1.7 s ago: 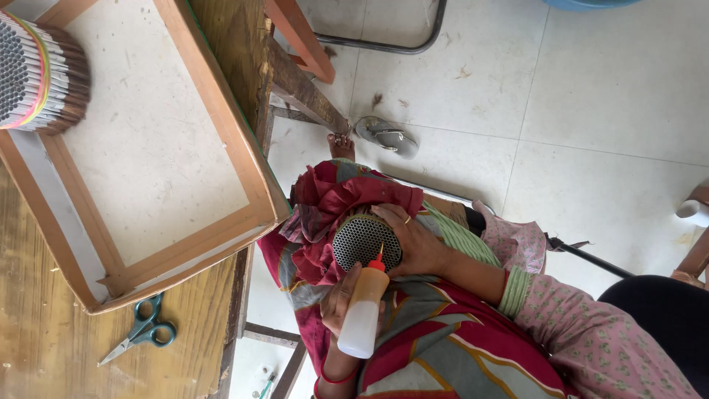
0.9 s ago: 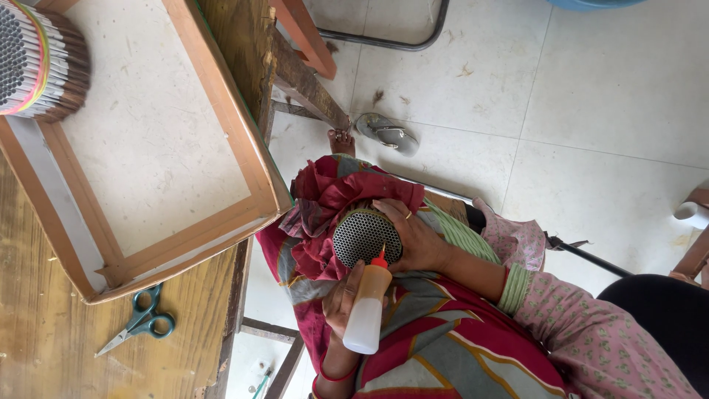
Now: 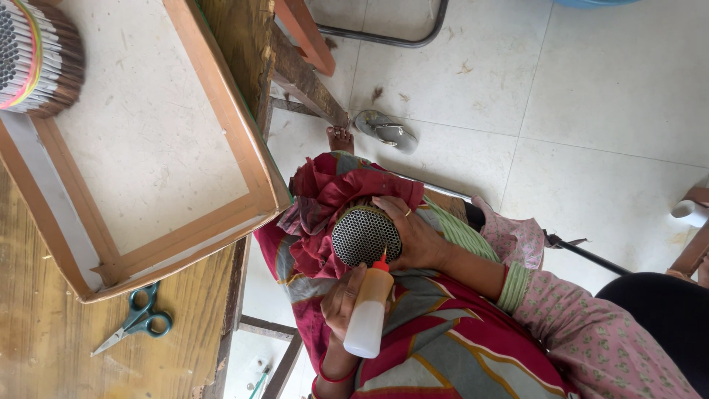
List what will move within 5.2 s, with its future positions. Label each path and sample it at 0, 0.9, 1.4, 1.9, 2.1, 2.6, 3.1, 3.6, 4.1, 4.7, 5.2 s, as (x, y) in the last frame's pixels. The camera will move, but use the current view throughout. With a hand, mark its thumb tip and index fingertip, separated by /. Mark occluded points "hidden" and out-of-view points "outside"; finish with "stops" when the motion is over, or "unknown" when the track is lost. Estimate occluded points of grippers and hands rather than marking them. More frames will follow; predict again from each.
plastic glue bottle with red nozzle: (369, 308) (368, 313) (369, 316) (370, 317) (371, 316) (374, 318) (349, 308) (353, 280) (357, 285) stops
left hand: (388, 290)/(361, 269) (389, 300)/(362, 272) (391, 304)/(363, 273) (392, 305)/(364, 273) (393, 303)/(365, 273) (394, 305)/(367, 275) (371, 295)/(349, 267) (374, 269)/(352, 245) (377, 272)/(352, 247) (376, 269)/(356, 249) (379, 276)/(354, 251)

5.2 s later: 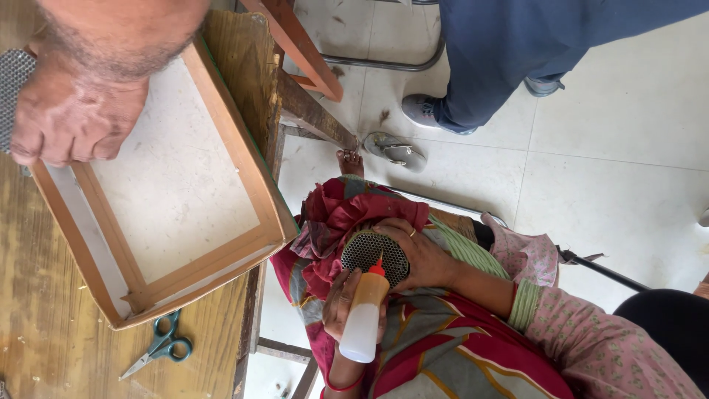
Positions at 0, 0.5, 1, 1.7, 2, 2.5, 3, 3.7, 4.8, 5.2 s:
plastic glue bottle with red nozzle: (364, 313) (366, 315) (367, 316) (370, 318) (370, 320) (371, 321) (372, 324) (375, 326) (377, 331) (379, 334)
left hand: (385, 299)/(360, 275) (385, 301)/(363, 278) (386, 304)/(362, 279) (388, 306)/(364, 283) (390, 307)/(365, 283) (392, 310)/(363, 281) (391, 311)/(363, 285) (394, 313)/(366, 288) (395, 317)/(369, 292) (395, 316)/(370, 293)

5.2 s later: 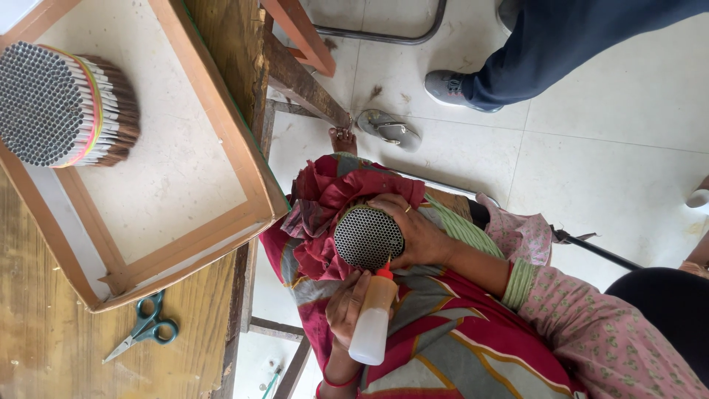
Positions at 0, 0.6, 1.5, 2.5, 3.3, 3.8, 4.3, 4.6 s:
plastic glue bottle with red nozzle: (373, 316) (374, 317) (358, 320) (354, 286) stops
left hand: (390, 298)/(364, 275) (390, 301)/(365, 277) (380, 311)/(356, 277) (373, 270)/(348, 247) stops

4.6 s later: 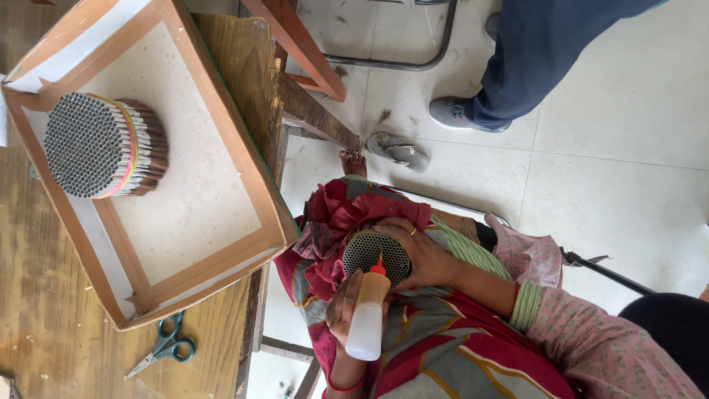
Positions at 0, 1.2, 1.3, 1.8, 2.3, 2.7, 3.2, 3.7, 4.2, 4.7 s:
plastic glue bottle with red nozzle: (369, 311) (372, 323) (372, 323) (374, 324) (378, 324) (379, 327) (381, 329) (381, 332) stops
left hand: (385, 298)/(358, 276) (390, 311)/(362, 283) (391, 310)/(362, 283) (393, 313)/(363, 284) (394, 310)/(366, 287) (397, 313)/(366, 287) (397, 314)/(369, 291) (397, 318)/(370, 294) stops

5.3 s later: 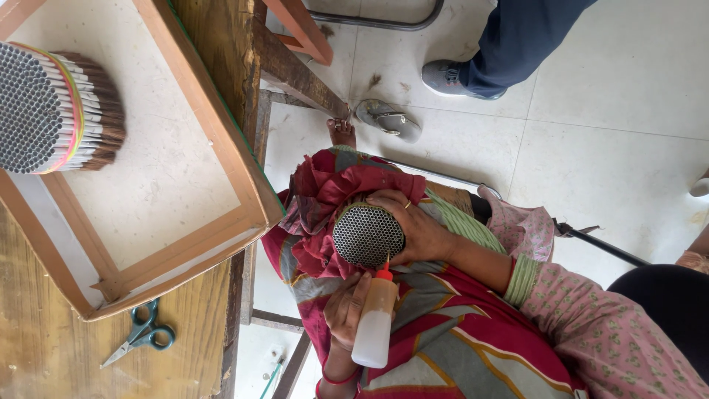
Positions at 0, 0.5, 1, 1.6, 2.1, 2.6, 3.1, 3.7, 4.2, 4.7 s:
plastic glue bottle with red nozzle: (376, 318) (376, 320) (377, 323) (381, 310) (382, 305) (343, 282) (349, 282) (352, 284) stops
left hand: (394, 301)/(365, 277) (393, 305)/(365, 279) (395, 310)/(366, 280) (400, 296)/(368, 268) (401, 290)/(370, 262) (362, 270)/(339, 246) (367, 266)/(336, 247) (370, 269)/(349, 247) (371, 270)/(351, 249) (372, 272)/(353, 253)

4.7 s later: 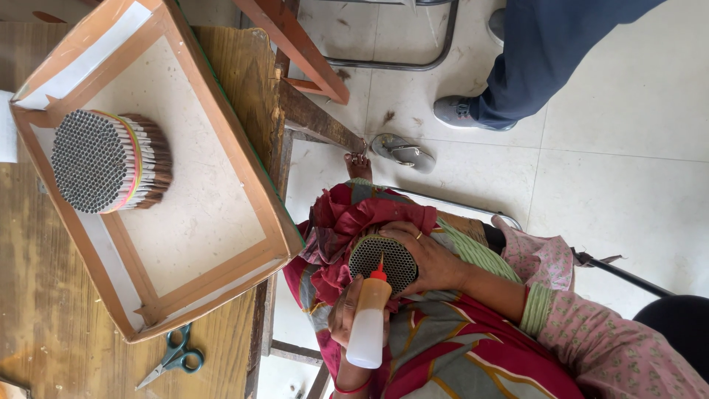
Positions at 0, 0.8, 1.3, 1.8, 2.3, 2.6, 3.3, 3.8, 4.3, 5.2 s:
plastic glue bottle with red nozzle: (370, 318) (374, 322) (375, 323) (377, 326) (377, 329) (377, 328) (380, 330) (381, 333) (381, 334) (338, 285)
round bundle of metal-ferruled brush heads: (383, 263) (382, 262) (383, 261) (382, 261) (382, 261) (383, 260) (384, 259) (384, 259) (383, 258) (396, 280)
left hand: (387, 304)/(368, 285) (391, 306)/(364, 285) (393, 308)/(364, 285) (395, 312)/(364, 286) (397, 316)/(367, 288) (396, 315)/(367, 289) (397, 316)/(377, 295) (400, 319)/(369, 293) (399, 321)/(368, 294) (324, 284)/(354, 275)
right hand: (395, 298)/(382, 231) (396, 296)/(383, 230) (396, 296)/(383, 230) (397, 294)/(382, 229) (398, 293)/(382, 228) (398, 293)/(382, 228) (399, 293)/(384, 227) (399, 294)/(384, 227) (400, 292)/(384, 226) (404, 315)/(400, 250)

